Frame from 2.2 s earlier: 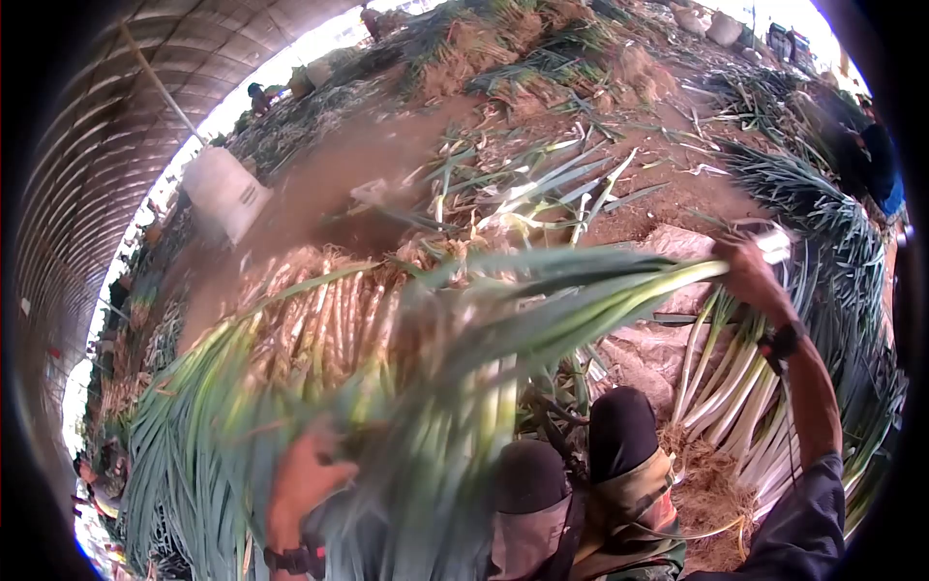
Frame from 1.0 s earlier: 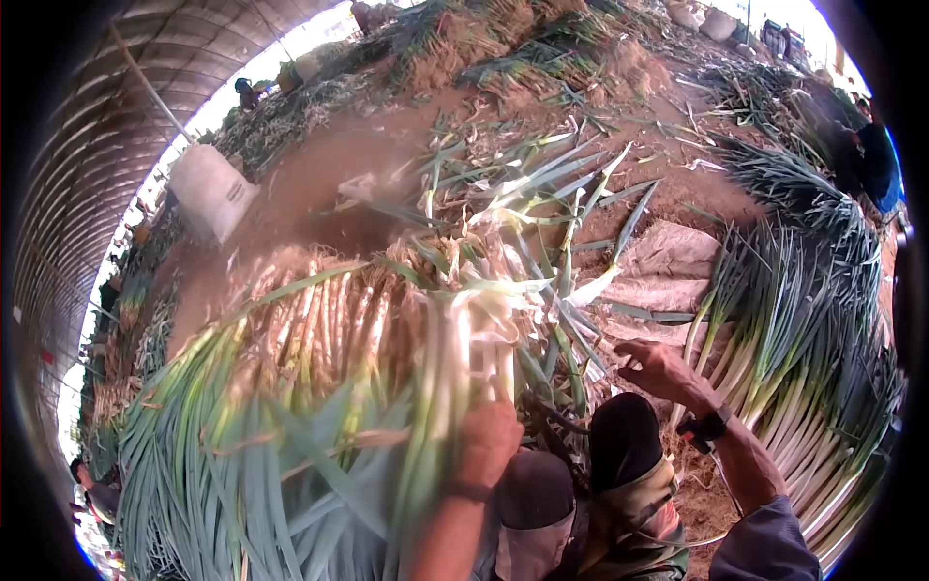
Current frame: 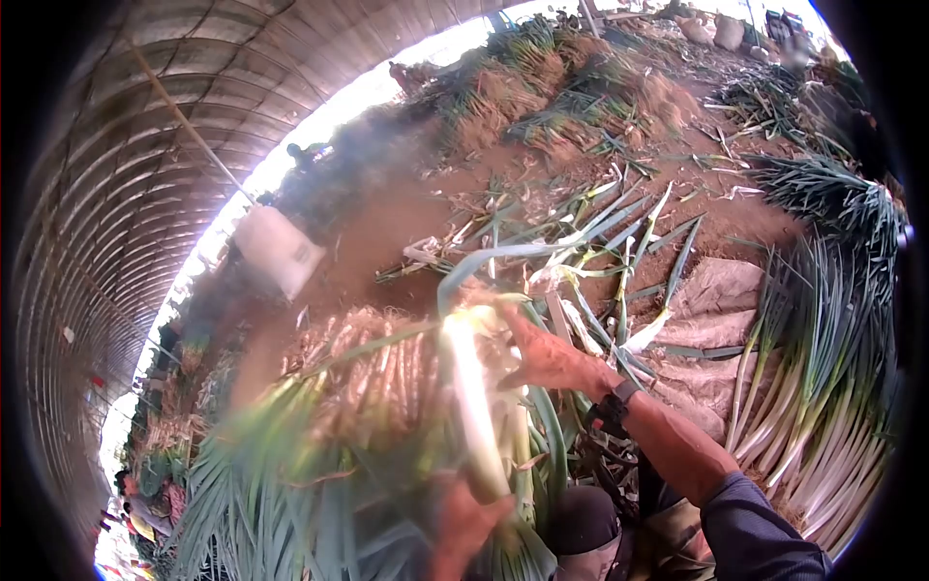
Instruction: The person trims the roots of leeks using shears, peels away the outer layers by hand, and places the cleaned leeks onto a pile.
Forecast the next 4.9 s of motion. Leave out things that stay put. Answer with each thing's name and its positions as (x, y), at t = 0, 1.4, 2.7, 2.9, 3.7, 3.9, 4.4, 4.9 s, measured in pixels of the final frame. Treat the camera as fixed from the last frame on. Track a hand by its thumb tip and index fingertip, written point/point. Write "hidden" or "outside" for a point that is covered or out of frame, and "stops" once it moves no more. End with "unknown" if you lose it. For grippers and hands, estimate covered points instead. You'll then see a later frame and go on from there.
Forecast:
bunch of leeks: (496, 501) (501, 544) (486, 557) (478, 559) (533, 418) (595, 338) (761, 189) (825, 408)
left hand: (506, 500)/(485, 465) (522, 570)/(509, 538) (504, 570)/(492, 533) (488, 568)/(494, 544) (495, 495)/(513, 477) (448, 517)/(466, 512) (386, 469)/(390, 455) (441, 464)/(434, 449)
right hand: (500, 386)/(501, 301) (524, 225)/(524, 234) (494, 468)/(478, 460) (484, 303)/(486, 313) (535, 329)/(527, 328) (647, 261)/(611, 231) (821, 283)/(827, 266) (825, 447)/(841, 437)

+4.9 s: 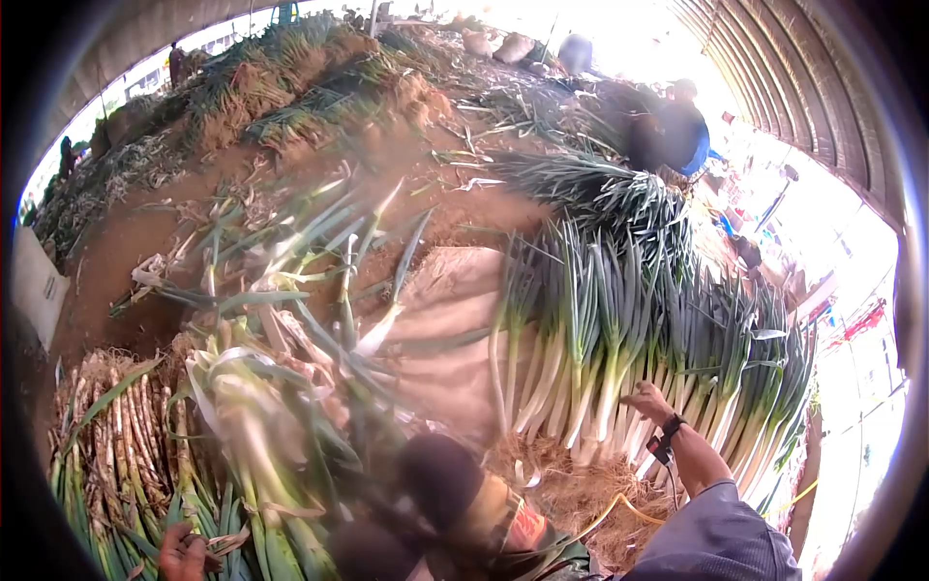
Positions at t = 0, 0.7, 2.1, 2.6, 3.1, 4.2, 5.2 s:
bunch of leeks: (269, 494) (269, 494) (265, 505) (273, 508) (267, 515) outside outside
left hand: (197, 544)/(186, 523) (260, 527)/(248, 517) (285, 484)/(251, 476) (287, 509)/(248, 475) (282, 511)/(257, 501) outside/(238, 565) outside/(245, 573)
right hand: (621, 400)/(637, 386) (342, 478)/(328, 461) (250, 424)/(245, 363) (238, 407)/(247, 396) (196, 251)/(206, 267) (254, 362)/(234, 355) (193, 343)/(171, 327)

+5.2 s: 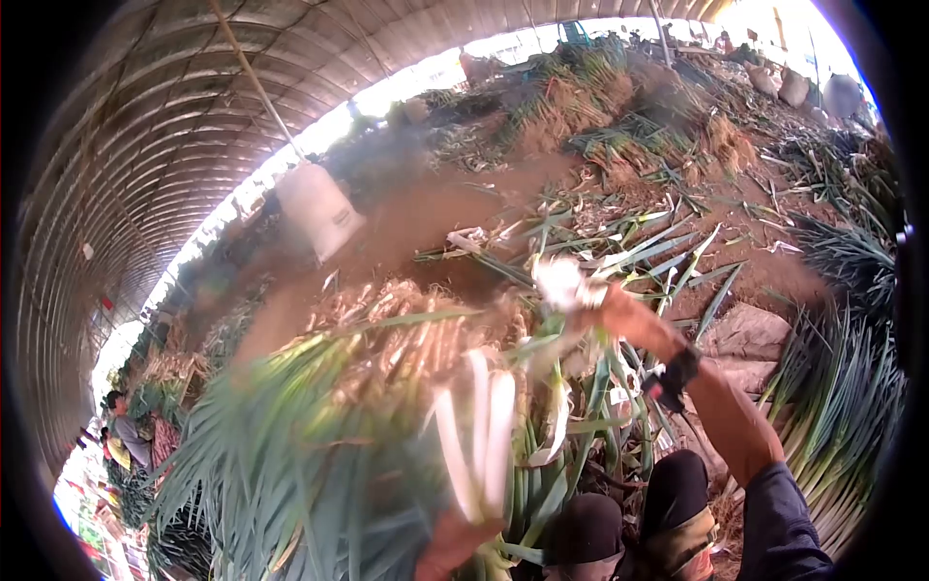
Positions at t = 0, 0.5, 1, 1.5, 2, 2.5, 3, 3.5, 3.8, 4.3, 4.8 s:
bunch of leeks: (483, 520) (509, 528) (469, 525) (500, 482) (598, 328) (770, 205) (827, 463) stops
left hand: (500, 530)/(486, 488) (520, 539)/(526, 528) (482, 518)/(470, 489) (510, 478)/(501, 434) (428, 443)/(416, 408) (458, 445)/(458, 424) (467, 451)/(463, 431) (494, 474)/(485, 461) (491, 485)/(489, 466) (499, 486)/(495, 468) (523, 473)/(522, 454)
right hand: (581, 308)/(557, 290) (526, 373)/(515, 348) (573, 313)/(543, 273) (500, 422)/(454, 437) (653, 226)/(618, 213) (834, 246)/(834, 226) (807, 518)/(819, 519) (747, 496)/(754, 483) (669, 470)/(674, 433) (603, 476)/(605, 444) (605, 504)/(606, 471)

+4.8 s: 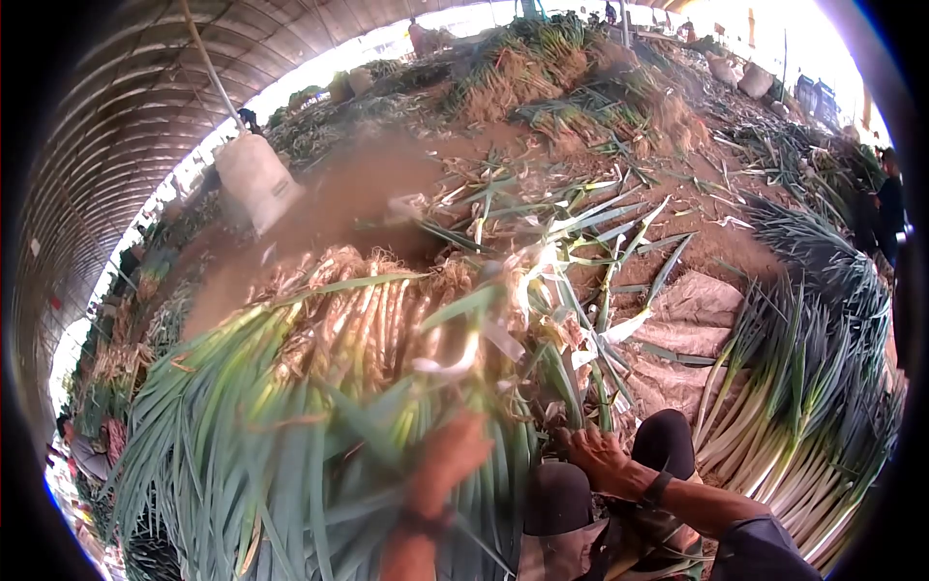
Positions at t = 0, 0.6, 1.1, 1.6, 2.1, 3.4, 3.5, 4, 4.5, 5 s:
shears with hose: (559, 439) (573, 384) (568, 417) (569, 412) (556, 417) (534, 332) (547, 345) (595, 406) (595, 434) (566, 402)
single leek: hidden hidden (503, 382) (503, 382) (503, 394) (506, 381) (508, 386) (518, 399) stops
left hand: (486, 441)/(483, 420) (608, 557)/(632, 528) outside/(678, 569) (685, 555)/(688, 535) (510, 421)/(504, 402) (522, 393)/(504, 379) (519, 397)/(502, 379) (533, 412)/(513, 397) (536, 432)/(514, 426) (539, 420)/(522, 424)
right hand: (575, 469)/(572, 434) (596, 410)/(589, 381) (582, 448)/(578, 406) (580, 439)/(593, 412) (575, 446)/(568, 417) (536, 354)/(553, 341) (560, 372)/(571, 357) (617, 434)/(618, 412) (619, 462)/(620, 440) (584, 434)/(594, 415)

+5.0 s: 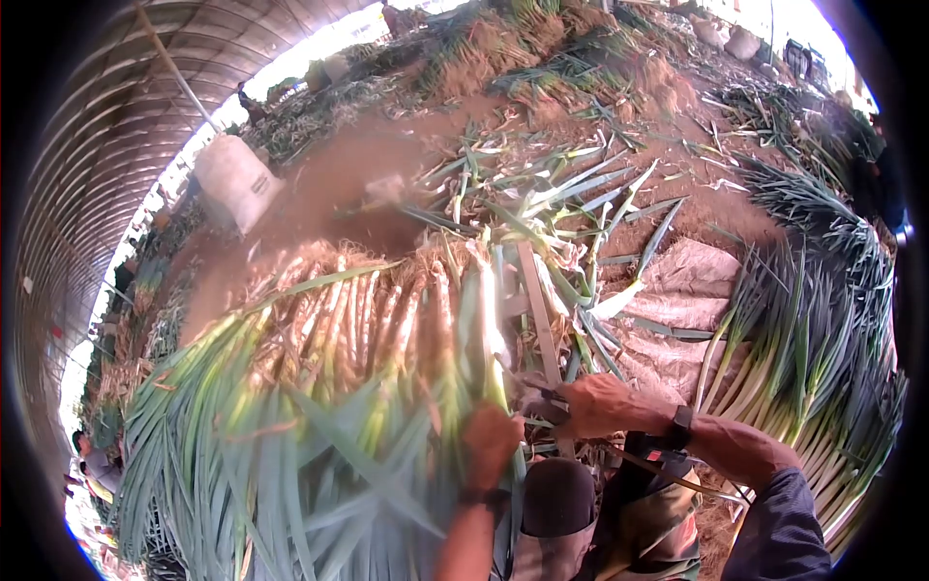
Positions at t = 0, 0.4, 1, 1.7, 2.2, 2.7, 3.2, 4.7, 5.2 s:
shears with hose: (540, 399) (521, 346) (569, 401) (509, 420) (502, 406) (485, 356) (463, 317) (505, 440) (460, 437)
single leek: (495, 399) (492, 392) (521, 402) (512, 391) stops
single leek: (449, 370) (449, 370) (449, 370) (449, 370) (455, 383) (457, 381) (459, 378) (477, 395) (477, 395)
left hand: (517, 414)/(499, 419) (508, 414)/(493, 406) (528, 418)/(510, 415) (446, 403)/(434, 389) (465, 407)/(449, 397) (468, 395)/(455, 398) (470, 399)/(449, 365) (377, 417)/(375, 410) (378, 394)/(365, 376)
right hand: (560, 435)/(572, 411) (537, 373)/(548, 354) (590, 444)/(600, 408) (533, 454)/(543, 423) (527, 441)/(535, 413) (500, 393)/(513, 370) (477, 342)/(491, 328) (535, 477)/(539, 437) (476, 471)/(490, 442)

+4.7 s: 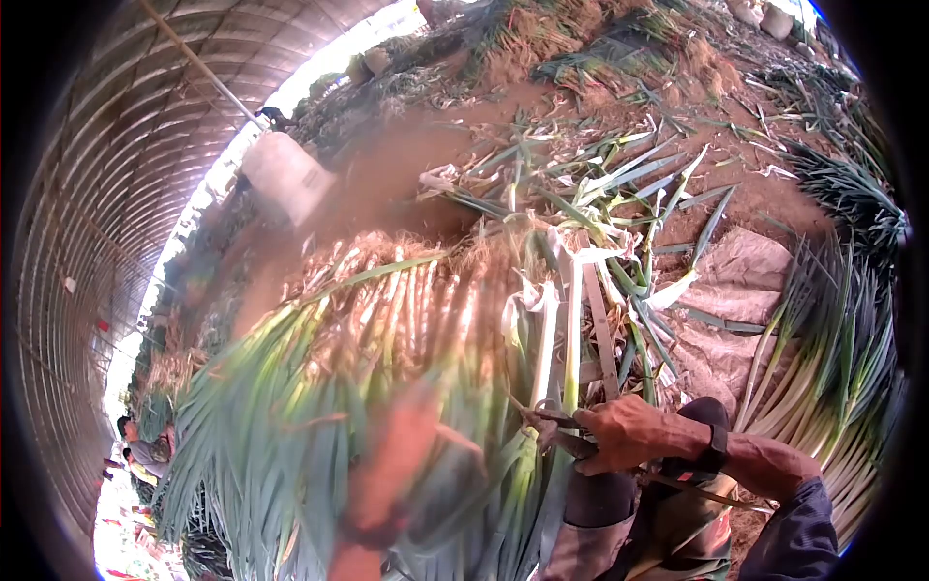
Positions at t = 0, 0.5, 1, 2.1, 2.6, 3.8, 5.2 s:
shears with hose: (559, 431) (515, 427) (495, 400) (490, 322) (504, 362) (526, 442) (481, 399)
single leek: (454, 363) (454, 363) (446, 367) (459, 356) (448, 355) (372, 422) (376, 370)
left hand: (436, 407)/(433, 399) (435, 383)/(423, 365) (446, 378)/(436, 375) (487, 357)/(459, 361) (461, 366)/(449, 366) (388, 443)/(370, 428) (428, 363)/(427, 365)
right hand: (585, 469)/(592, 430) (528, 461)/(544, 432) (507, 434)/(521, 413) (495, 343)/(518, 343) (511, 394)/(510, 375) (548, 474)/(556, 439) (498, 434)/(492, 399)

